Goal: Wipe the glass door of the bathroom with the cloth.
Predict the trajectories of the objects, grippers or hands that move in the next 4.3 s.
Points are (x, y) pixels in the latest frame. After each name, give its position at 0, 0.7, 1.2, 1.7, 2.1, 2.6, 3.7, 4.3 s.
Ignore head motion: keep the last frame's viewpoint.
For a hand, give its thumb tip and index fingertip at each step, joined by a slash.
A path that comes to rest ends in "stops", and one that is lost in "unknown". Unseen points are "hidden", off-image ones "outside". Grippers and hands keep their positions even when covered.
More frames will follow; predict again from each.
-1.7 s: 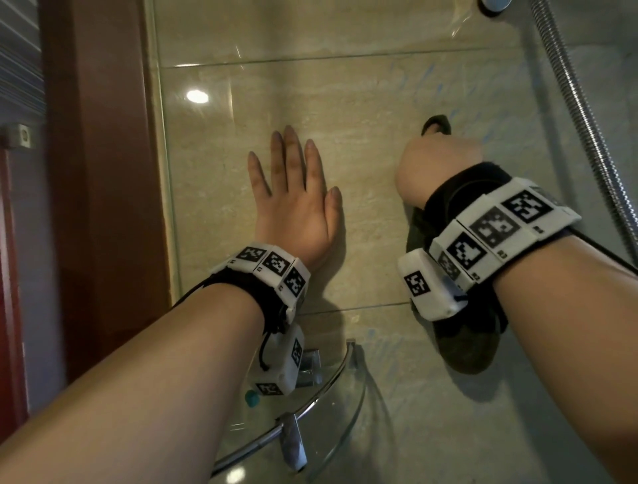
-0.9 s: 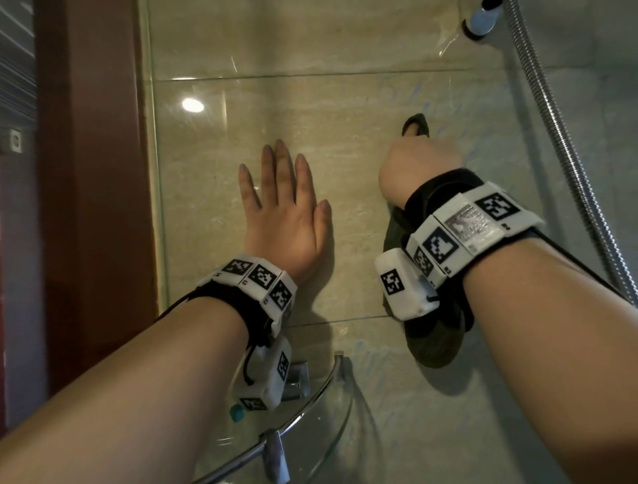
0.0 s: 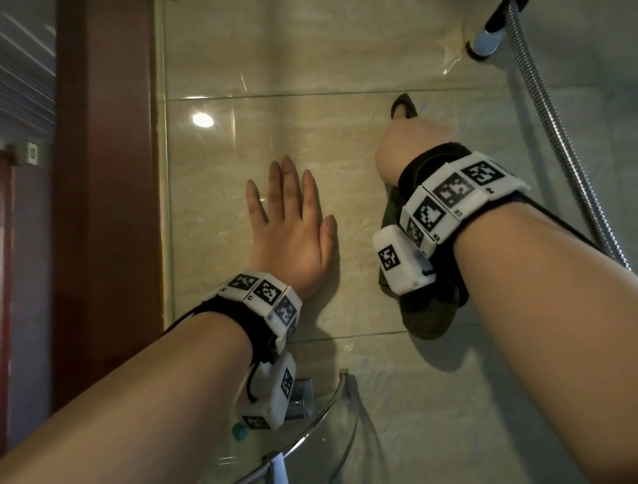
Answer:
dark green cloth: (427, 309) (476, 443) outside (495, 465) (509, 459) outside (583, 478) (551, 473)
left hand: (331, 212)/(302, 168) (329, 213)/(300, 170) (341, 217)/(338, 172) (401, 238)/(404, 190) (394, 237)/(403, 191) (421, 258)/(404, 213) (423, 279)/(398, 239) (424, 279)/(397, 239)
right hand: (398, 147)/(400, 124) (405, 244)/(406, 258) (419, 323)/(416, 331) (447, 335)/(435, 284) (448, 330)/(435, 283) (474, 352)/(449, 307) (541, 348)/(512, 319) (523, 339)/(502, 311)

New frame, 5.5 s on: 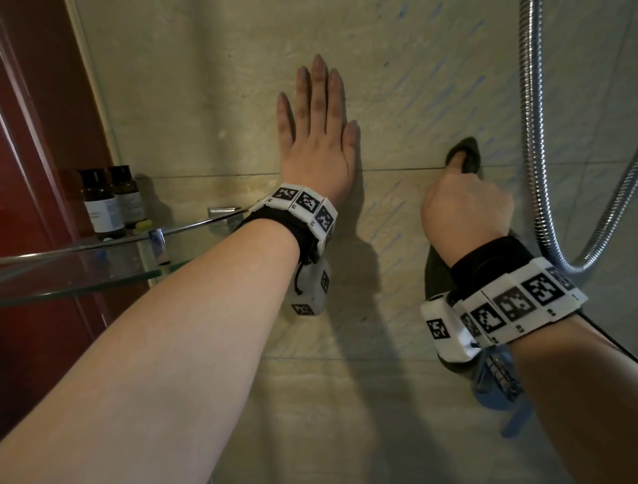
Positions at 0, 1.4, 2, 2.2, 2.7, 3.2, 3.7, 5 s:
dark green cloth: (437, 279) (393, 275) (436, 272) (420, 272) (385, 255) (399, 240) (380, 247) (407, 240)
left hand: (349, 123)/(329, 74) (349, 122)/(330, 73) (349, 122)/(330, 71) (353, 122)/(330, 70) (332, 76)/(315, 21) (333, 81)/(317, 26) stops
right hand: (448, 188)/(465, 149) (396, 189)/(411, 142) (449, 191)/(481, 143) (428, 189)/(456, 140) (381, 159)/(377, 96) (403, 161)/(410, 146) (385, 151)/(398, 94) (386, 139)/(373, 99)

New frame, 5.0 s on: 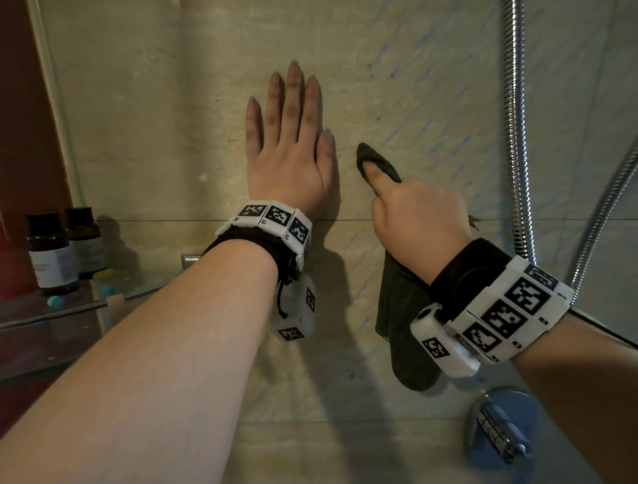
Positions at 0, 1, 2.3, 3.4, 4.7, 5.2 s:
dark green cloth: (401, 294) (420, 270) (407, 273) (365, 289) (382, 296) (375, 281)
left hand: (324, 132)/(307, 78) (321, 132)/(306, 79) (321, 132)/(307, 79) (321, 132)/(307, 77) (324, 131)/(308, 75) (316, 136)/(301, 96)
right hand: (378, 191)/(364, 151) (428, 163)/(419, 107) (425, 182)/(433, 114) (371, 194)/(371, 125) (385, 199)/(402, 143) (364, 165)/(359, 109)

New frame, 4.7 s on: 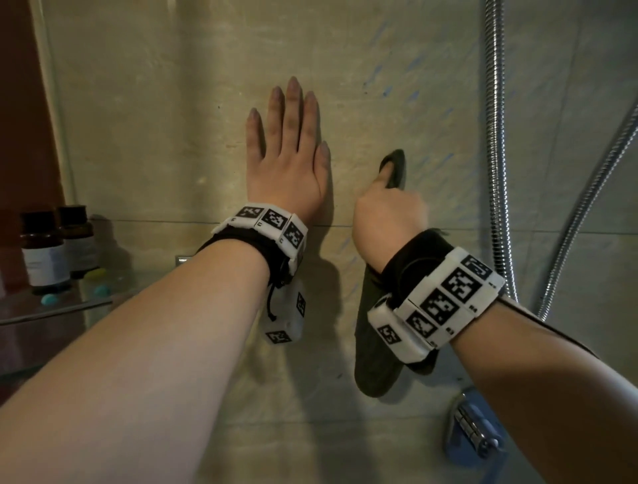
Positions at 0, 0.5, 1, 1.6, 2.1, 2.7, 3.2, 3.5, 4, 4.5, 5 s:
dark green cloth: (371, 299) (366, 285) (371, 238) (359, 227) (362, 223) (349, 237) (375, 279) (379, 283) (370, 363) outside outside
left hand: (321, 142)/(307, 89) (313, 146)/(299, 108) (302, 84)/(292, 27) (303, 88)/(290, 30) (301, 90)/(290, 31) (302, 90)/(290, 32) (305, 97)/(290, 40) (330, 135)/(331, 115) (351, 251)/(374, 261) (381, 399)/(388, 408) (547, 424)/(573, 441)
right hand: (376, 208)/(393, 157) (358, 175)/(355, 124) (358, 127)/(350, 80) (371, 130)/(377, 59) (380, 130)/(388, 61) (373, 128)/(387, 70) (390, 165)/(394, 183) (382, 173)/(381, 133) (373, 267)/(348, 259) (419, 409)/(391, 387) outside

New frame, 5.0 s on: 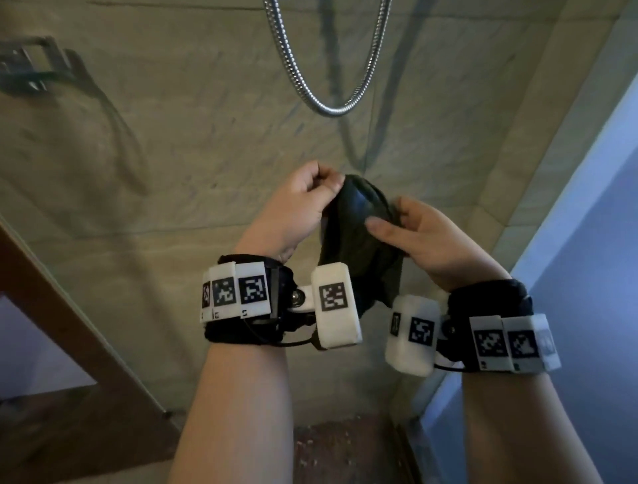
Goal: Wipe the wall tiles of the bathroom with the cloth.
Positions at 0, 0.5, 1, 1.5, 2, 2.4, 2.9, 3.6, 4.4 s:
dark green cloth: (361, 239) (459, 250) (460, 241) (469, 169) (508, 140) (505, 135) (508, 137) (517, 119) (515, 120)
left hand: (338, 180)/(343, 183) (407, 168)/(422, 186) (467, 199)/(474, 195) (468, 121)/(482, 110) (520, 77)/(526, 74) (498, 66)/(521, 67) (503, 85)/(493, 88) (480, 17)/outside (482, 19)/outside
right hand: (368, 220)/(365, 222) (508, 202)/(487, 206) (472, 146)/(471, 161) (495, 126)/(486, 132) (560, 69)/(485, 113) (539, 104)/(501, 107) (533, 80)/(524, 51) (536, 44)/(556, 2) (522, 47)/(520, 16)

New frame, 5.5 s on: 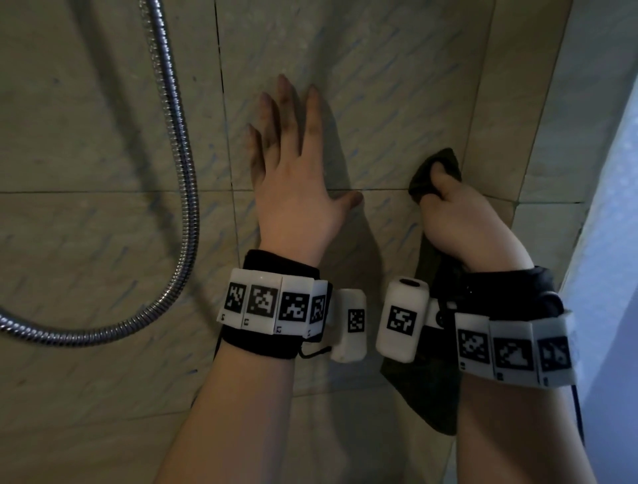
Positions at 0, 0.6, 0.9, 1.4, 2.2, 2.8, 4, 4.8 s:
dark green cloth: (435, 274) (434, 276) (431, 253) (436, 258) (424, 294) (394, 302) (387, 300) (355, 310)
left hand: (363, 190)/(304, 85) (362, 191)/(304, 87) (361, 192)/(303, 87) (361, 192)/(306, 88) (360, 193)/(307, 92) (353, 193)/(297, 91) (308, 195)/(218, 102) (303, 193)/(217, 102)
right hand: (426, 193)/(429, 155) (415, 204)/(409, 160) (425, 181)/(433, 126) (424, 177)/(421, 125) (412, 226)/(400, 177) (375, 231)/(354, 190) (376, 213)/(370, 176) (326, 221)/(311, 186)

